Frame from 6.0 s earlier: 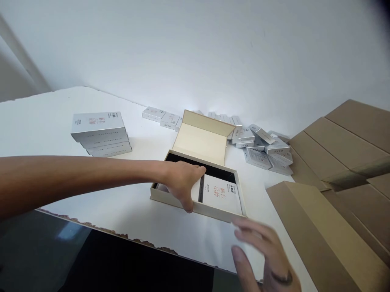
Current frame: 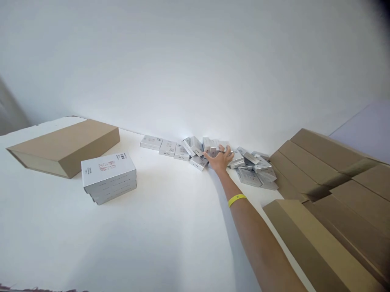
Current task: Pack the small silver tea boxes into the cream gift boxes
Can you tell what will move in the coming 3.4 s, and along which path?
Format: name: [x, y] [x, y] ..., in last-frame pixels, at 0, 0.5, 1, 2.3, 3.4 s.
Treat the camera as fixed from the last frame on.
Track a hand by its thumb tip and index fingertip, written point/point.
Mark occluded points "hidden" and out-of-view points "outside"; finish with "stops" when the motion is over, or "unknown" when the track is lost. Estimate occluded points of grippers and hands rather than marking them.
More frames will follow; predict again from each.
stack of silver tea boxes: [218, 148] [221, 154] [211, 230] [210, 241] [153, 176]
right hand: [207, 153]/[220, 146] [216, 152]/[225, 148] [221, 263]/[228, 225] [211, 275]/[222, 209] [171, 232]/[165, 215]

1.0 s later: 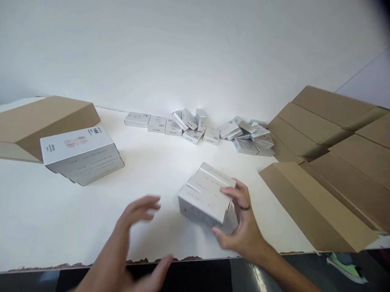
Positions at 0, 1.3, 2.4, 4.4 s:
stack of silver tea boxes: [207, 197] [205, 206] [130, 145] [134, 142]
left hand: [161, 253]/[156, 217] [194, 262]/[185, 161] [89, 178]/[64, 144] unknown
right hand: [218, 225]/[224, 190] [206, 237]/[216, 175] [162, 203]/[145, 185] [156, 149]/[149, 108]

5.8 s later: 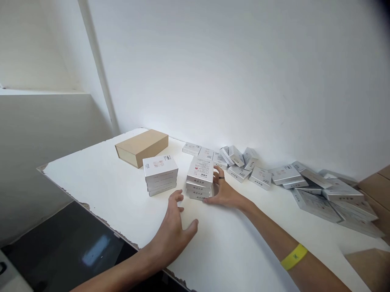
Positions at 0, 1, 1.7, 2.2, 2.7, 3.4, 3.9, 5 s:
stack of silver tea boxes: [200, 178] [211, 225] [213, 228] [209, 227] [226, 238] [229, 247] stops
pair of silver tea boxes: hidden [195, 212] [195, 214] [194, 216] [186, 213] [189, 212] [223, 232] [240, 213]
left hand: [194, 220]/[182, 197] [201, 238]/[190, 201] [200, 241]/[195, 204] [193, 239]/[198, 214] [184, 229]/[173, 200] [189, 226]/[175, 205] outside/[207, 208] [239, 206]/[218, 210]
right hand: [204, 202]/[210, 165] [226, 274]/[235, 218] [221, 271]/[233, 223] [201, 263]/[227, 210] [232, 252]/[252, 216] [210, 257]/[232, 215] [208, 240]/[229, 200] [257, 226]/[244, 214]

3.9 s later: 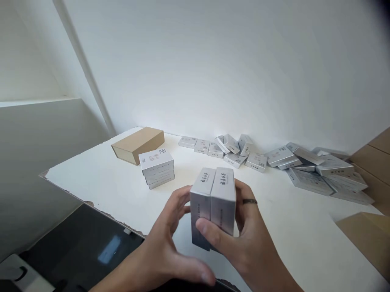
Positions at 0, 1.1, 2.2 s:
pair of silver tea boxes: [213, 207] [232, 192] [240, 204]
left hand: [214, 270]/[199, 189] [231, 185]/[214, 193] unknown
right hand: [198, 214]/[220, 181] [245, 199]/[237, 193] [245, 210]/[240, 190]

